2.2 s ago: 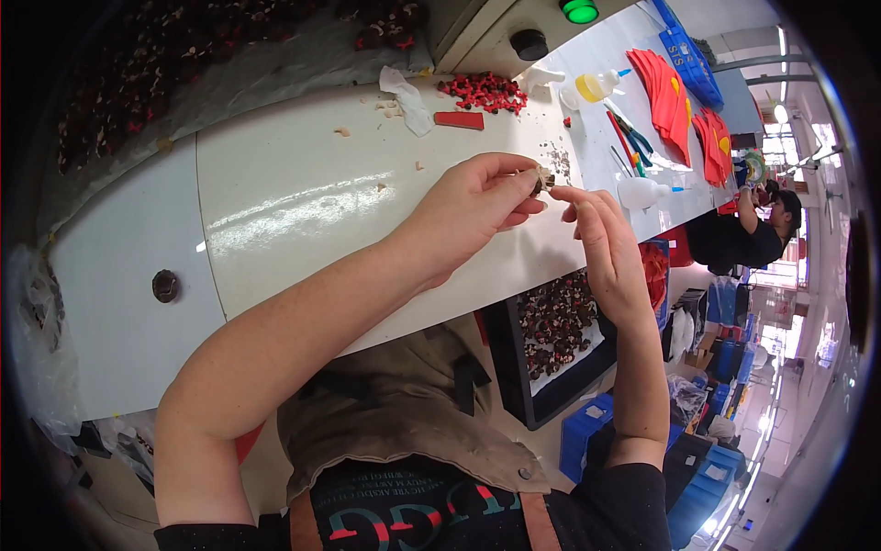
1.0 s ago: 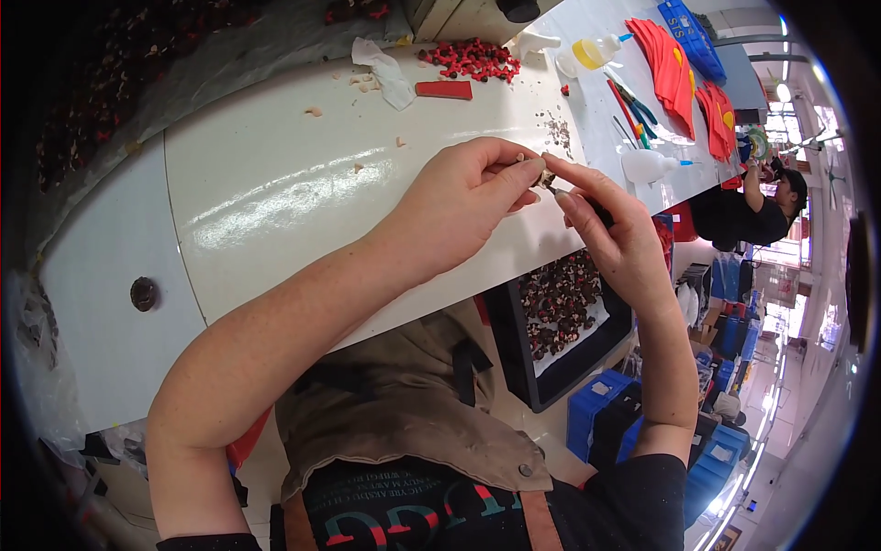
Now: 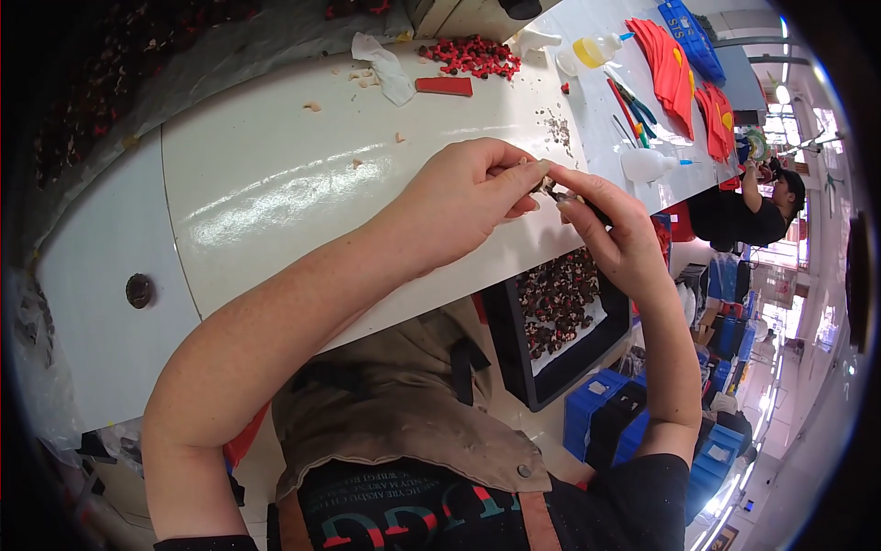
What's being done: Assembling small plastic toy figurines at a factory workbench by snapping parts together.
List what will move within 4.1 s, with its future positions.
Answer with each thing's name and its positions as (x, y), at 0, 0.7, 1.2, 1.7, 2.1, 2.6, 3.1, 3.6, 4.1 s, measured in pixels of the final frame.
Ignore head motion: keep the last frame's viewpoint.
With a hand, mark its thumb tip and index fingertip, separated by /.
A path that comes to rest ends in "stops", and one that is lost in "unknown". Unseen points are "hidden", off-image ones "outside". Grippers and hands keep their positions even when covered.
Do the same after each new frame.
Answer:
small brown and beige toy figurine: (545, 183) (544, 187) (545, 193) (561, 202) (559, 205) (542, 197) (540, 196) (549, 203) (536, 202)
small black-handled craft knife: (571, 200) (573, 203) (565, 208) (590, 217) (589, 219) (565, 211) (559, 207) (574, 215) (552, 208)
left hand: (544, 165)/(534, 178) (546, 168)/(538, 182) (550, 172)/(537, 187) (562, 178)/(551, 192) (562, 182)/(552, 195) (547, 174)/(539, 190) (546, 168)/(541, 194) (557, 171)/(545, 195) (548, 170)/(537, 195)
right hand: (568, 208)/(553, 165) (566, 212)/(552, 173) (570, 215)/(557, 178) (588, 225)/(566, 183) (586, 227)/(565, 188) (570, 221)/(554, 186) (572, 216)/(557, 180) (582, 227)/(563, 185) (560, 215)/(551, 174)

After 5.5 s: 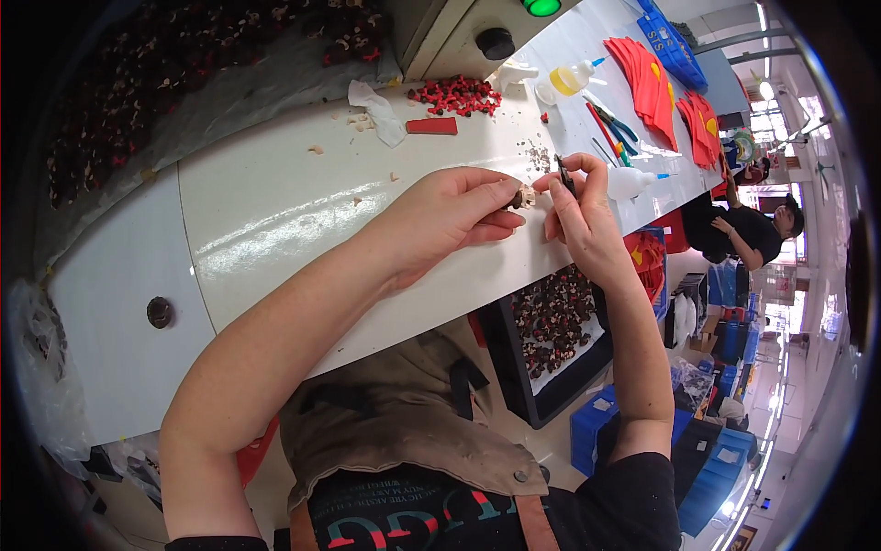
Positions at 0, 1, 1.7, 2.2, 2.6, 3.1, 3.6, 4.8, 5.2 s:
small brown and beige toy figurine: (523, 198) (519, 208) (513, 215) (513, 220) (569, 218) (737, 266) (708, 210) (671, 191) (678, 193)
small black-handled craft knife: (566, 179) (548, 218) (537, 220) (535, 225) (571, 226) (735, 271) (738, 221) (688, 205) (698, 209)
left hand: (513, 179)/(521, 190) (514, 191)/(519, 200) (511, 199)/(512, 206) (510, 204)/(511, 212) (575, 209)/(567, 213) (747, 256)/(731, 254) (714, 205)/(699, 198) (677, 195)/(664, 183) (682, 200)/(671, 185)
right hand: (556, 184)/(562, 167) (541, 226)/(541, 226) (524, 229)/(531, 226) (519, 233)/(536, 233) (576, 238)/(590, 238) (738, 282)/(732, 279) (738, 230)/(727, 211) (689, 216)/(684, 185) (699, 217)/(693, 183)

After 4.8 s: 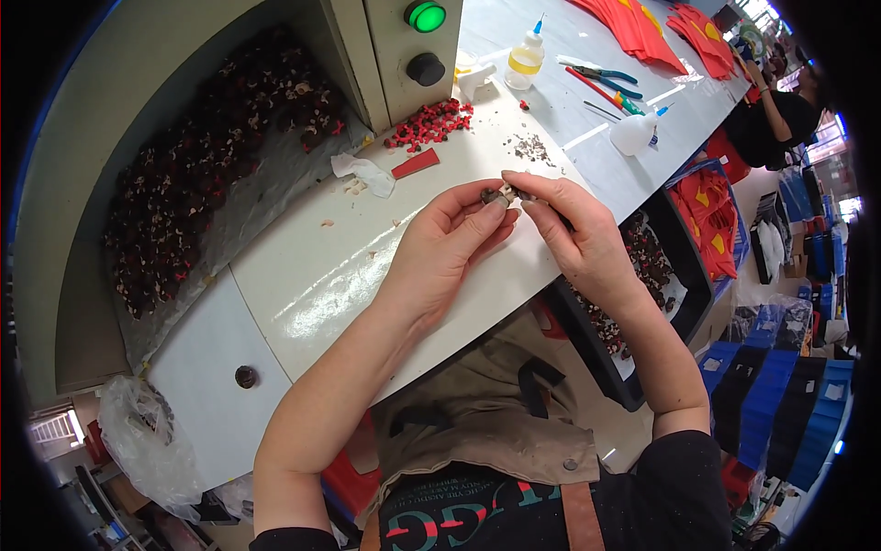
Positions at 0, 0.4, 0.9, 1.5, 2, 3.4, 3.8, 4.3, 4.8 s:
small brown and beige toy figurine: (500, 196) (499, 198) (486, 206) (469, 233) (463, 240) (446, 251) (446, 247) (482, 221) (505, 213)
small black-handled craft knife: (531, 197) (540, 196) (517, 202) (513, 240) (503, 245) (471, 257) (473, 246) (527, 206) (543, 217)
left hand: (493, 203)/(499, 187) (493, 207)/(499, 189) (484, 222)/(485, 199) (470, 250)/(472, 220) (463, 253)/(467, 225) (445, 263)/(454, 237) (441, 255)/(449, 229) (457, 215)/(482, 208) (490, 213)/(504, 198)
right hand: (537, 208)/(516, 178) (542, 206)/(523, 171) (525, 213)/(504, 181) (512, 249)/(487, 217) (502, 254)/(479, 225) (493, 265)/(461, 246) (486, 251)/(457, 232) (534, 213)/(510, 188) (546, 225)/(520, 196)

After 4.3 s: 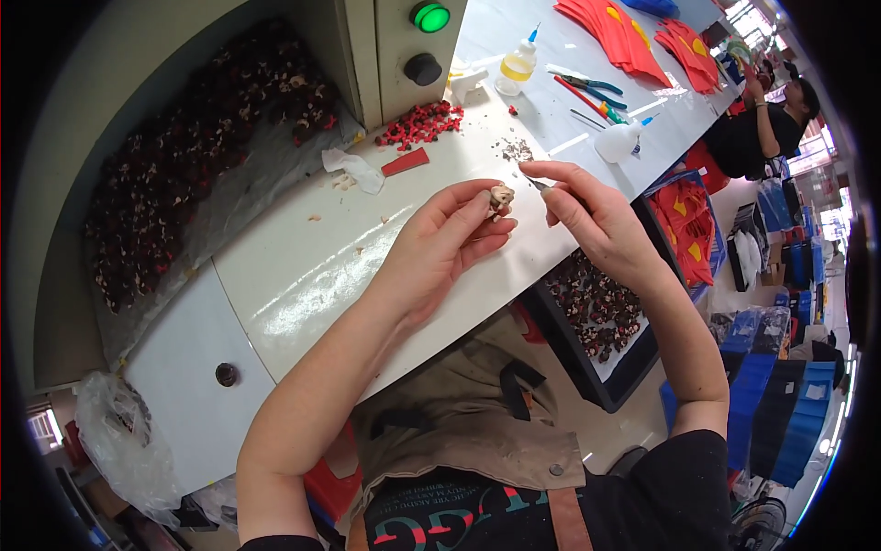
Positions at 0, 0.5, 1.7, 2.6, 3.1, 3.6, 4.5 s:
small brown and beige toy figurine: (500, 201) (521, 196) (468, 209) (453, 216) (469, 203) (466, 215) (551, 201)
small black-handled craft knife: (544, 189) (558, 200) (512, 189) (479, 210) (497, 204) (486, 211) (594, 169)
left hand: (479, 192)/(498, 190) (509, 193)/(518, 183) (475, 221)/(469, 201) (462, 231)/(456, 212) (460, 208)/(471, 201) (457, 216)/(470, 211) (546, 197)/(544, 175)
right hand: (551, 195)/(527, 172) (560, 207)/(536, 180) (518, 202)/(498, 176) (490, 221)/(472, 198) (501, 210)/(482, 185) (489, 219)/(468, 199) (603, 176)/(599, 122)

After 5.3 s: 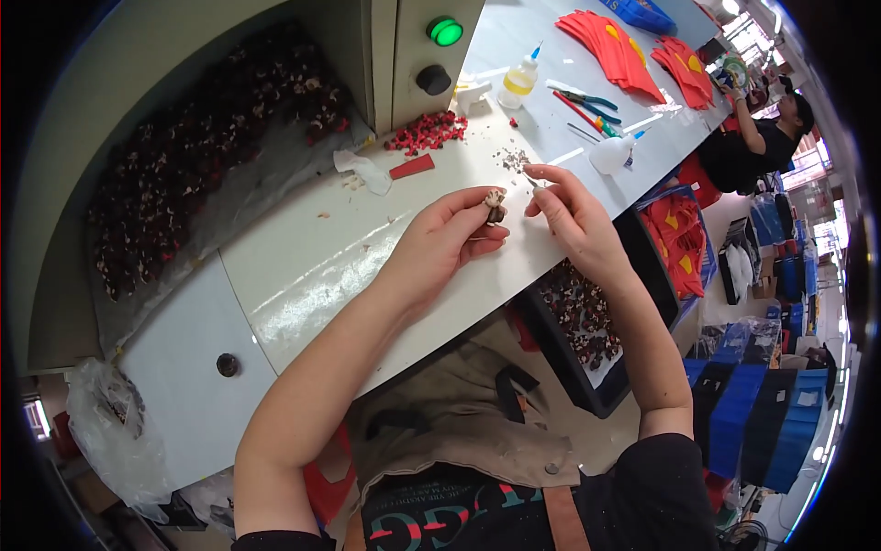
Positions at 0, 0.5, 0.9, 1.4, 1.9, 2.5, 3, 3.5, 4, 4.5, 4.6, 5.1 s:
small brown and beige toy figurine: (494, 207) (474, 211) (475, 215) (472, 222) (463, 230) (469, 223) (463, 226) (461, 226) (455, 226) stops
small black-handled craft knife: (538, 186) (504, 208) (506, 220) (500, 225) (487, 231) (492, 225) (483, 228) (480, 226) stops
left hand: (480, 204)/(497, 196) (462, 205)/(477, 203) (463, 211)/(476, 207) (462, 220)/(469, 215) (452, 224)/(463, 221) (458, 218)/(466, 216) (453, 221)/(460, 218) (450, 221)/(460, 219) (444, 217)/(456, 216) stops
right hand: (540, 196)/(525, 176) (509, 210)/(491, 197) (508, 224)/(487, 203) (502, 229)/(480, 211) (490, 239)/(470, 219) (495, 230)/(473, 212) (486, 234)/(463, 215) (489, 233)/(464, 214) (486, 231)/(461, 213) (477, 232)/(455, 212) stops

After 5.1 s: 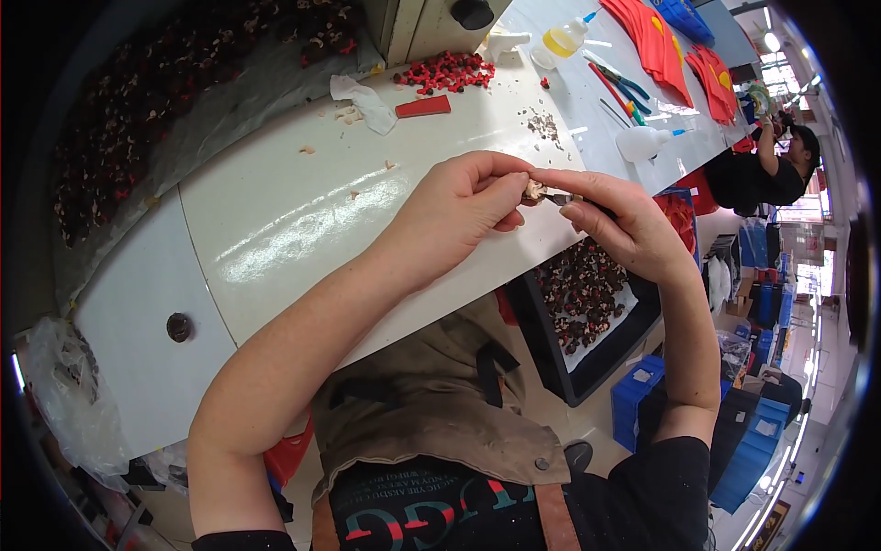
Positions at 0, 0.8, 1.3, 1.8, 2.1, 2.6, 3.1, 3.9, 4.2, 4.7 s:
small brown and beige toy figurine: (534, 191) (526, 196) (527, 191) (509, 159) (514, 161) (511, 163) (493, 164) (482, 159) (477, 165) (495, 171)
small black-handled craft knife: (567, 200) (552, 201) (553, 195) (565, 177) (560, 181) (554, 181) (527, 173) (522, 168) (517, 162) (565, 152)
left hand: (524, 175)/(531, 178) (518, 181)/(526, 184) (518, 175)/(529, 179) (514, 171)/(517, 144) (520, 173)/(521, 146) (514, 176)/(516, 153) (498, 176)/(498, 158) (485, 170)/(489, 155) (480, 171)/(484, 159) (501, 188)/(499, 161)
right hand: (568, 210)/(539, 171) (563, 211)/(535, 178) (565, 204)/(534, 171) (569, 186)/(544, 150) (563, 191)/(539, 149) (554, 190)/(529, 150) (536, 191)/(516, 155) (525, 181)/(500, 147) (527, 166)/(504, 131) (546, 152)/(538, 130)

